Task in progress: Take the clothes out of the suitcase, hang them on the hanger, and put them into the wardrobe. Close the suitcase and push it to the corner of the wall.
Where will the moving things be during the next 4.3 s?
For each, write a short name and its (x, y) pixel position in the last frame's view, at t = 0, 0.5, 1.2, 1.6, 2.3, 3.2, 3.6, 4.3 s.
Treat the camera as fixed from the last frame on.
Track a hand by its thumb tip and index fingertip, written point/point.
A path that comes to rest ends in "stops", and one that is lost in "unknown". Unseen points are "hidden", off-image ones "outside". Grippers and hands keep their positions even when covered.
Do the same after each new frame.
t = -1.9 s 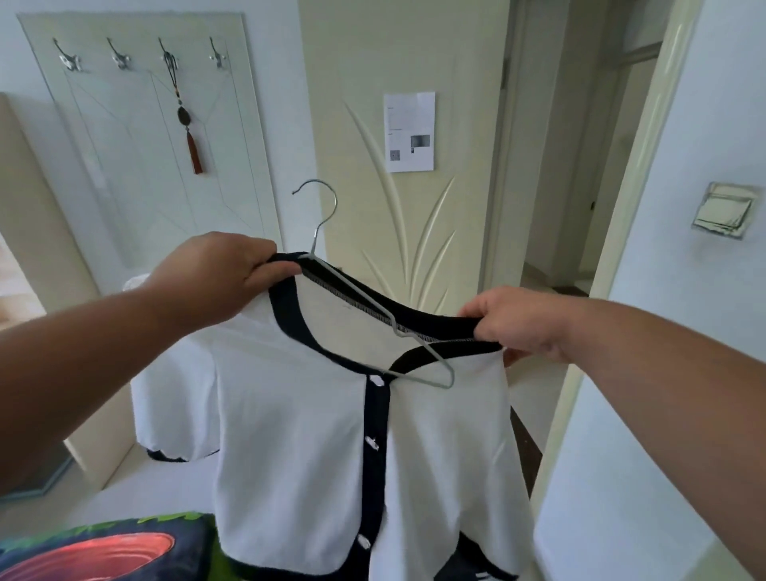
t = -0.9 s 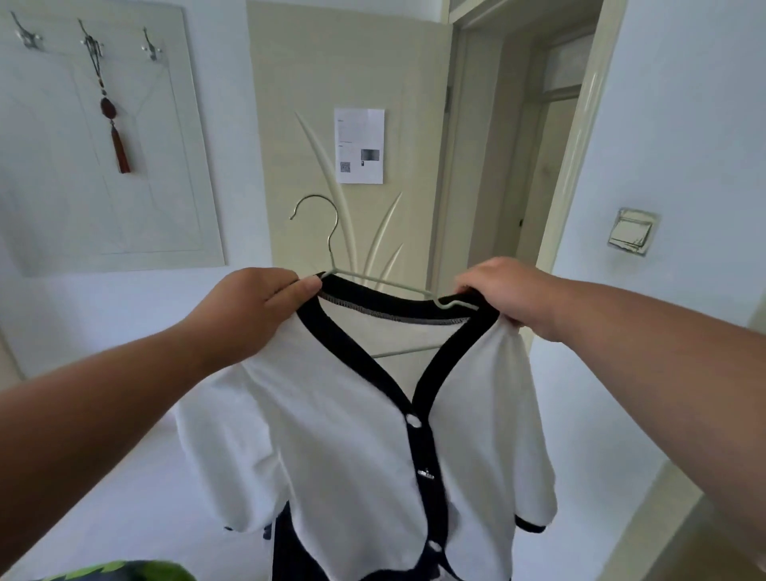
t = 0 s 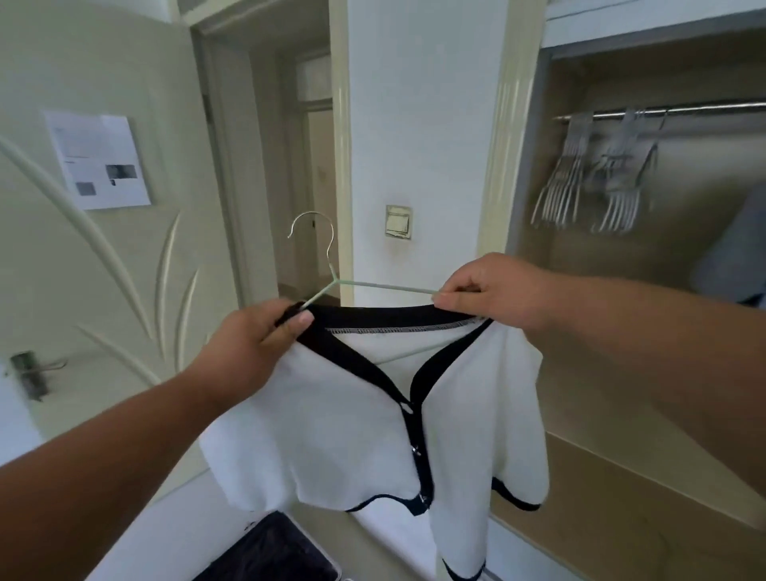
white cardigan with black trim: (389, 419) (546, 429) outside (757, 324) (689, 267) (649, 285) (649, 285) hidden
pale wire hanger: (340, 283) (627, 265) outside outside outside outside hidden hidden
left hand: (307, 316)/(301, 333) (558, 291)/(534, 317) outside/(712, 276) outside outside outside/(756, 193) (569, 509)/(554, 503) outside
right hand: (434, 301)/(446, 313) (717, 240)/(689, 285) outside outside (758, 155)/outside outside outside/(759, 429) outside

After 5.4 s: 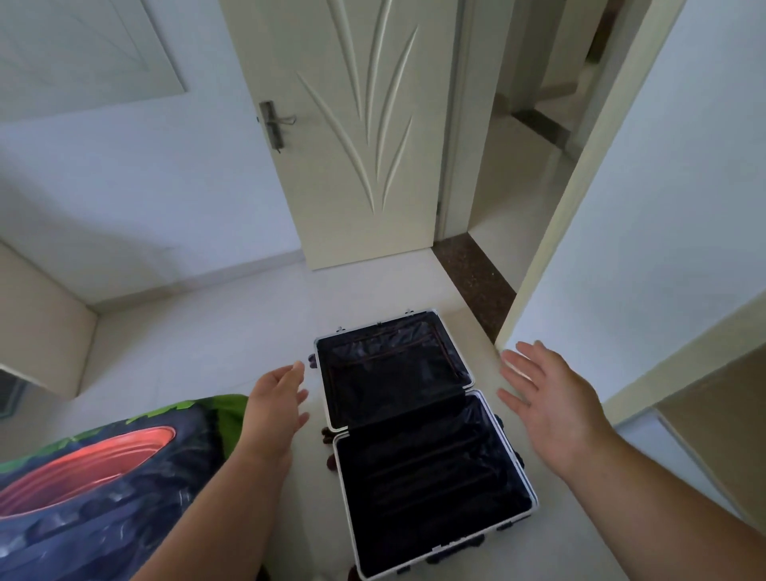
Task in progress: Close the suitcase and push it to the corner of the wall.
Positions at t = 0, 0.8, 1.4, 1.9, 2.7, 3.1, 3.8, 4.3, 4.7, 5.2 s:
silver ribbed suitcase: (413, 437) (371, 363) (382, 386) (371, 362) (404, 397) (436, 453) (437, 477) (438, 479) (435, 477) (434, 473)
left hand: (298, 365)/(302, 369) (332, 338)/(323, 330) (329, 341)/(329, 336) (327, 324)/(325, 323) (369, 353)/(355, 337) (433, 456)/(437, 409) (452, 559)/(460, 516) (447, 560)/(458, 522) (447, 547)/(464, 517) (436, 541)/(460, 521)
right hand: (533, 345)/(512, 345) (402, 304)/(402, 310) (400, 342)/(398, 350) (385, 310)/(390, 321) (429, 367)/(425, 375) (464, 464)/(462, 469) (507, 519)/(481, 521) (503, 528)/(476, 530) (540, 524)/(521, 530) (541, 525)/(513, 531)

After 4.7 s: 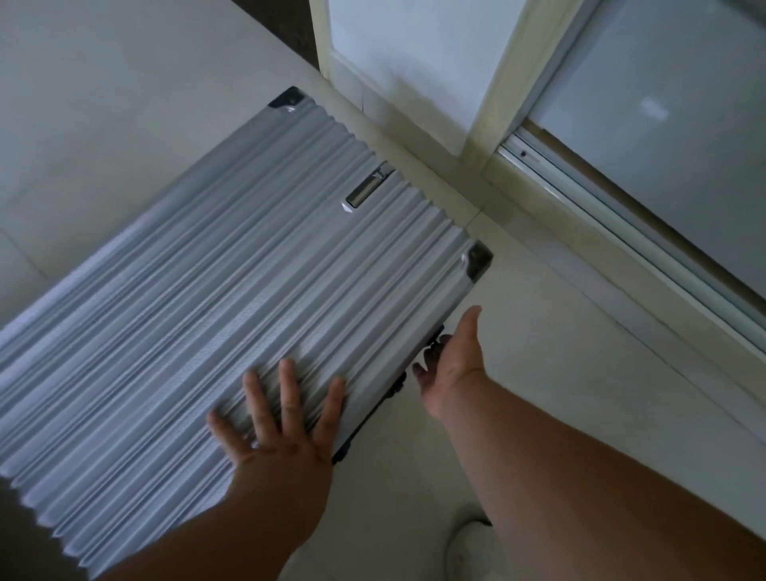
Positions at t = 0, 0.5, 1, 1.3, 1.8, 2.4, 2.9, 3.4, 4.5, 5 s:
silver ribbed suitcase: (233, 323) (239, 316) (228, 329) (225, 347) (265, 410) (268, 412) (267, 371) (274, 361) (89, 362) outside
left hand: (312, 436)/(319, 371) (280, 443)/(325, 374) (308, 455)/(315, 371) (331, 468)/(310, 378) (251, 548)/(190, 469) (252, 546)/(189, 474) (278, 522)/(192, 467) (284, 516)/(199, 480) (148, 542)/(18, 513) (161, 557)/(111, 522)
right hand: (474, 300)/(443, 327) (473, 301)/(430, 334) (441, 341)/(406, 370) (413, 367)/(385, 395) (382, 498)/(348, 512) (320, 481)/(302, 489) (387, 389)/(362, 390) (391, 383)/(367, 401) (247, 373)/(299, 418) (150, 537)/(229, 565)

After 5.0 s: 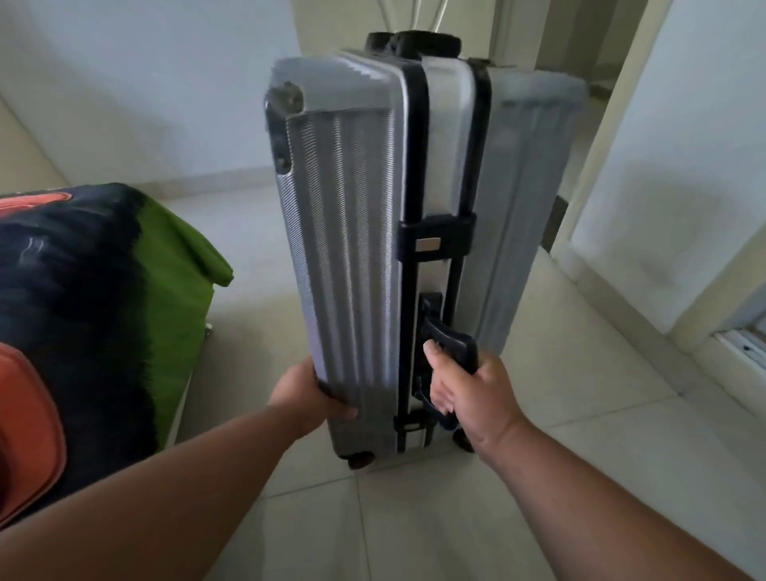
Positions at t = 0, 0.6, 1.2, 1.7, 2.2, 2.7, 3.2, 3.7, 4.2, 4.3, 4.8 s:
silver ribbed suitcase: (413, 252) (387, 251) (383, 103) (369, 74) (335, 31) (294, 31) (237, 30) (196, 35) (179, 31) (176, 32) (174, 37)
left hand: (351, 424)/(339, 384) (268, 188)/(240, 163) (379, 81)/(333, 76) (375, 81)/(334, 87) (334, 32)/(313, 39) (297, 28)/(274, 38) (245, 27)/(222, 36) (201, 33)/(185, 46) (187, 28)/(163, 32) (187, 28)/(162, 32) (194, 28)/(171, 37)
right hand: (427, 345)/(454, 391) (459, 302)/(482, 284) (406, 70)/(441, 35) (396, 98)/(428, 82) (352, 34)/(380, 19) (316, 35)/(328, 27) (261, 34)/(267, 29) (222, 37)/(226, 30) (208, 34)/(200, 26) stops

